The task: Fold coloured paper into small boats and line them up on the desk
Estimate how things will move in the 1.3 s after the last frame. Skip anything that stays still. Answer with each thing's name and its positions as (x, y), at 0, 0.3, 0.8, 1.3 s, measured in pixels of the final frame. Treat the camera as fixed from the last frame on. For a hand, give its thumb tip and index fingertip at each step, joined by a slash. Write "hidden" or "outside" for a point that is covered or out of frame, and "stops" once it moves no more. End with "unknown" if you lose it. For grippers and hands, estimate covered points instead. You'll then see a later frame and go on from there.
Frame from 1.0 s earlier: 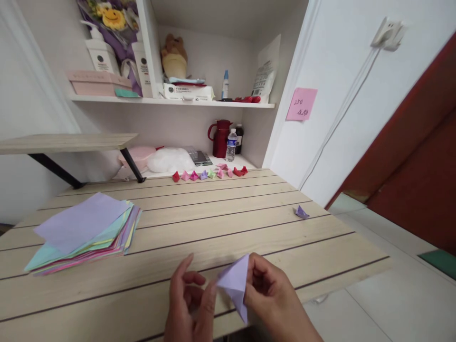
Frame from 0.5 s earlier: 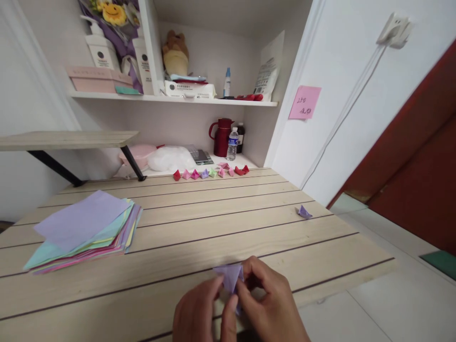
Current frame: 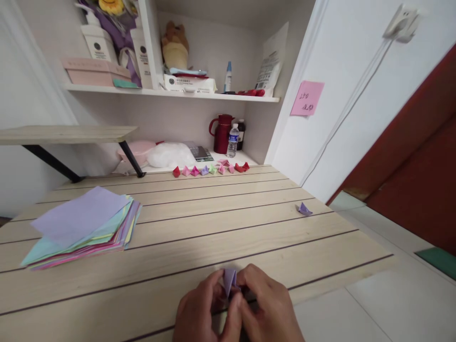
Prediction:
folded purple paper: (229, 280) (232, 295) (239, 298) (241, 302)
left hand: (231, 297)/(223, 275) (221, 292)/(224, 280) unknown
right hand: (238, 290)/(237, 298) (241, 284)/(240, 292) (251, 292)/(235, 284) (262, 307)/(244, 290)

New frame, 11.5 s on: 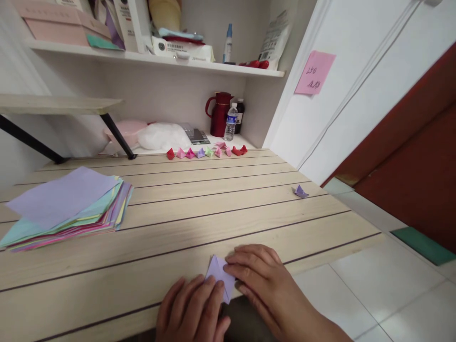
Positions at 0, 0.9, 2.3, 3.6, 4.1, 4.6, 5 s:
folded purple paper: (221, 277) (221, 280) (223, 286) (217, 276) (249, 269) (236, 271) (226, 285)
left hand: (221, 308)/(223, 286) (210, 271)/(211, 270) (206, 293)/(203, 275) (201, 296)/(213, 269) unknown
right hand: (243, 285)/(223, 273) (232, 272)/(230, 272) (235, 277)/(217, 265) (224, 315)/(213, 269) (237, 277)/(236, 280) (251, 290)/(234, 261) (244, 324)/(233, 287)

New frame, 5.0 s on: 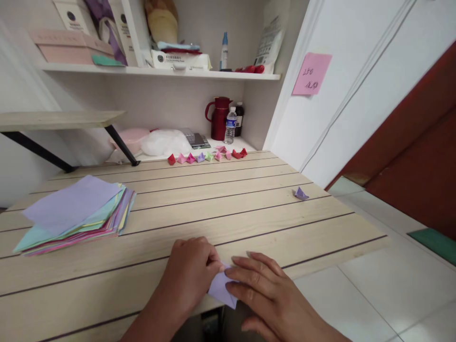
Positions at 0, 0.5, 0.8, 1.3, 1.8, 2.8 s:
folded purple paper: (223, 287) (230, 289) (229, 290) (222, 282) (222, 279) (222, 276)
left hand: (219, 261)/(221, 270) (220, 298)/(230, 282) (214, 305)/(225, 294) (208, 297)/(211, 297) (208, 297)/(217, 284) (212, 289)/(218, 285)
right hand: (239, 326)/(229, 289) (244, 297)/(227, 287) (241, 299)/(233, 286) (235, 280)/(236, 286) (236, 284)/(232, 286) (229, 272)/(229, 277)

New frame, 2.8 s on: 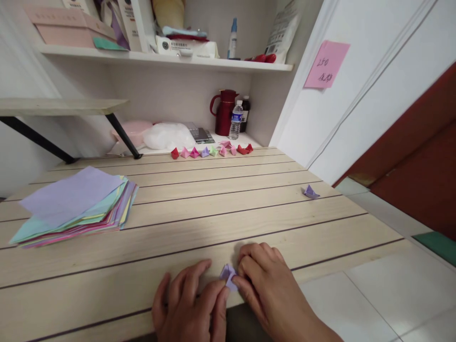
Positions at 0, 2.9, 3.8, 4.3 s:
folded purple paper: (228, 276) (220, 271) (200, 238) (199, 172)
left hand: (217, 290)/(223, 286) (227, 268)/(218, 266) (202, 213)/(200, 231) (192, 167)/(205, 174)
right hand: (235, 273)/(236, 278) (227, 279)/(220, 280) (203, 234)/(214, 251) (198, 171)/(204, 184)

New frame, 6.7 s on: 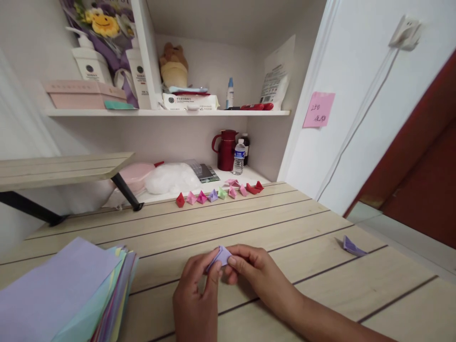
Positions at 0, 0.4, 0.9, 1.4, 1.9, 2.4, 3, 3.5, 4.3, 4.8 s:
folded purple paper: (221, 257) (223, 255) (226, 256) (225, 262) (233, 258) (232, 271) (231, 259) (228, 259) (228, 259) (224, 265)
left hand: (221, 261)/(219, 254) (221, 261)/(214, 260) (220, 262)/(216, 260) (220, 262)/(219, 263) (209, 253)/(212, 251) (225, 263)/(224, 272) (209, 256)/(213, 263) (220, 260)/(225, 267) (221, 258)/(227, 271) (220, 260)/(222, 254)
right hand: (225, 257)/(218, 264) (227, 258)/(216, 259) (228, 258)/(217, 258) (227, 264)/(220, 268) (236, 248)/(238, 268) (226, 264)/(234, 271) (233, 251)/(237, 265) (232, 250)/(239, 269) (232, 249)/(236, 266) (232, 260)/(229, 267)

